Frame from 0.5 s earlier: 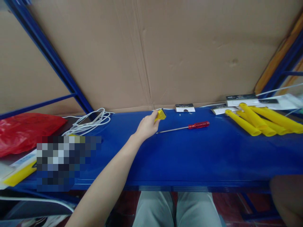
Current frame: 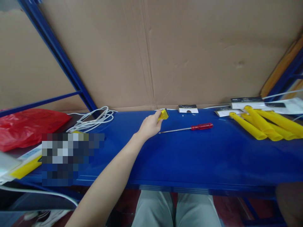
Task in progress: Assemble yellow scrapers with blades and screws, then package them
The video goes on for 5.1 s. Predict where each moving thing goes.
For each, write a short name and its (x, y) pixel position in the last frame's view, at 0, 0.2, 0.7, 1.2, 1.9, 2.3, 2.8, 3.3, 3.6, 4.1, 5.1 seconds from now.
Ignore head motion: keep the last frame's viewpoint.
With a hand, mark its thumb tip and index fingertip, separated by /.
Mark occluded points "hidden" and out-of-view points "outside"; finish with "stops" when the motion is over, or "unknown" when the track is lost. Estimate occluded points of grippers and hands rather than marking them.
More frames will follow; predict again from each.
yellow scraper handle: (160, 118) (158, 122) (150, 127) (159, 128) (160, 129) (159, 129) (159, 129) (159, 129) (159, 129) (160, 129) (160, 126)
small yellow clamp plate: (164, 114) (163, 116) (165, 120) (179, 123) (179, 123) (179, 123) (179, 123) (179, 123) (179, 124) (182, 126) (183, 125)
thin metal scraper blade: (167, 112) (170, 114) (176, 118) (184, 122) (206, 114) (203, 118) (203, 118) (202, 116) (201, 116) hidden hidden
left hand: (161, 120)/(162, 114) (160, 122)/(164, 115) (161, 124)/(165, 120) (172, 126)/(175, 125) (172, 126)/(175, 125) (172, 125)/(175, 124) (173, 126)/(176, 124) (173, 126)/(176, 125) (173, 126)/(176, 125) (174, 127)/(178, 125) (171, 125)/(183, 120)

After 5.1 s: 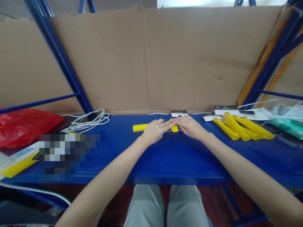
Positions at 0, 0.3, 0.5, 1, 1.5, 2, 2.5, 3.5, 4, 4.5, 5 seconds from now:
yellow scraper handle: (154, 127) (154, 127) (155, 127) (148, 128) (143, 130) (142, 130) (151, 122) (165, 119) stops
small yellow clamp plate: (174, 127) (175, 126) (175, 124) (202, 112) (199, 115) (198, 113) (197, 113) (195, 113) (189, 117) (173, 120) (171, 123)
left hand: (164, 127)/(174, 123) (164, 127)/(175, 122) (164, 127)/(172, 122) (160, 126)/(164, 122) (149, 125)/(154, 120) (139, 135)/(139, 129) (153, 125)/(152, 120) (168, 121)/(165, 120) (164, 121)/(161, 118) (163, 125)/(163, 122) (163, 126)/(164, 123)
right hand: (178, 124)/(170, 124) (179, 122)/(173, 122) (181, 121)/(175, 121) (201, 113)/(203, 110) (199, 114)/(199, 113) (198, 112)/(198, 112) (198, 113)/(198, 112) (196, 113)/(195, 112) (190, 116)/(189, 116) (174, 119)/(172, 120) (180, 118)/(176, 118)

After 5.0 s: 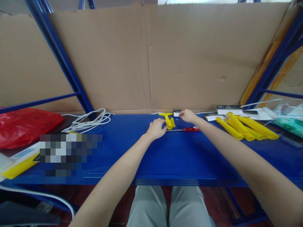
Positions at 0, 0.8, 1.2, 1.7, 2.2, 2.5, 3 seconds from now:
left hand: (165, 126)/(166, 122) (165, 127)/(166, 123) (165, 127)/(166, 123) (164, 125)/(166, 123) (170, 129)/(172, 125) stops
right hand: (182, 117)/(177, 117) (182, 123)/(176, 120) (184, 122)/(177, 121) (179, 124)/(169, 124) (181, 123)/(171, 124) (181, 122)/(171, 124) (193, 113)/(184, 113)

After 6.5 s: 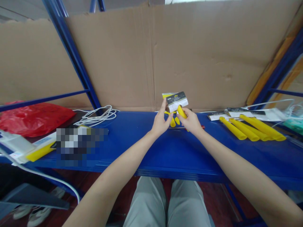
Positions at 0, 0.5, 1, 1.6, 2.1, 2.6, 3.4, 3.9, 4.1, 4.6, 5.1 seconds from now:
yellow scraper with blade: (178, 107) (181, 104) (172, 106) (168, 112) (168, 113) (163, 114) (159, 114) (150, 112) (150, 114) (157, 118) (160, 119)
black and white packaging card: (177, 102) (181, 99) (178, 109) (172, 110) (172, 110) (170, 116) (165, 117) (164, 123) (182, 108) (185, 110) (183, 113)
left hand: (173, 113)/(165, 96) (179, 117)/(173, 100) (182, 124)/(179, 111) (167, 109)/(172, 107) (158, 101)/(172, 103) (160, 104)/(165, 107) (159, 104)/(163, 107) (155, 111)/(150, 104) (155, 112)/(150, 106) (161, 116)/(158, 110) (164, 118)/(161, 111)
right hand: (178, 114)/(177, 110) (179, 113)/(188, 99) (176, 118)/(185, 97) (179, 109)/(181, 113) (177, 111)/(178, 116) (178, 112)/(178, 118) (174, 118)/(172, 122) (173, 117)/(172, 120) (188, 106)/(191, 105) (187, 108)/(191, 107) (189, 115)/(190, 113)

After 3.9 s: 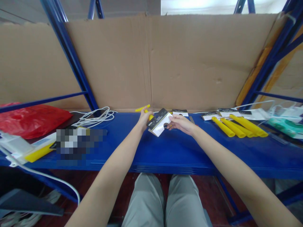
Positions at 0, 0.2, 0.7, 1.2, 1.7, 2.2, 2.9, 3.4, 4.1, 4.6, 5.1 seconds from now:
yellow scraper with blade: (147, 113) (147, 114) (154, 119) (157, 120) (159, 121) (160, 121) (161, 121) (160, 123) stops
black and white packaging card: (160, 122) (177, 109) (180, 110) (179, 114) stops
left hand: (152, 112)/(148, 105) (152, 113)/(147, 107) (157, 116)/(155, 111) (161, 118)/(158, 112) (162, 118)/(159, 112) (163, 119)/(161, 113) (163, 119)/(161, 113) (164, 120)/(155, 112) stops
right hand: (168, 117)/(168, 119) (183, 107)/(186, 105) (183, 109)/(186, 108) (184, 115)/(185, 114) (182, 116)/(179, 113) (182, 114)/(180, 114) (182, 114)/(180, 113) (180, 114)/(180, 113) (174, 114)/(176, 115) (175, 115)/(176, 115) (176, 114)/(177, 110)

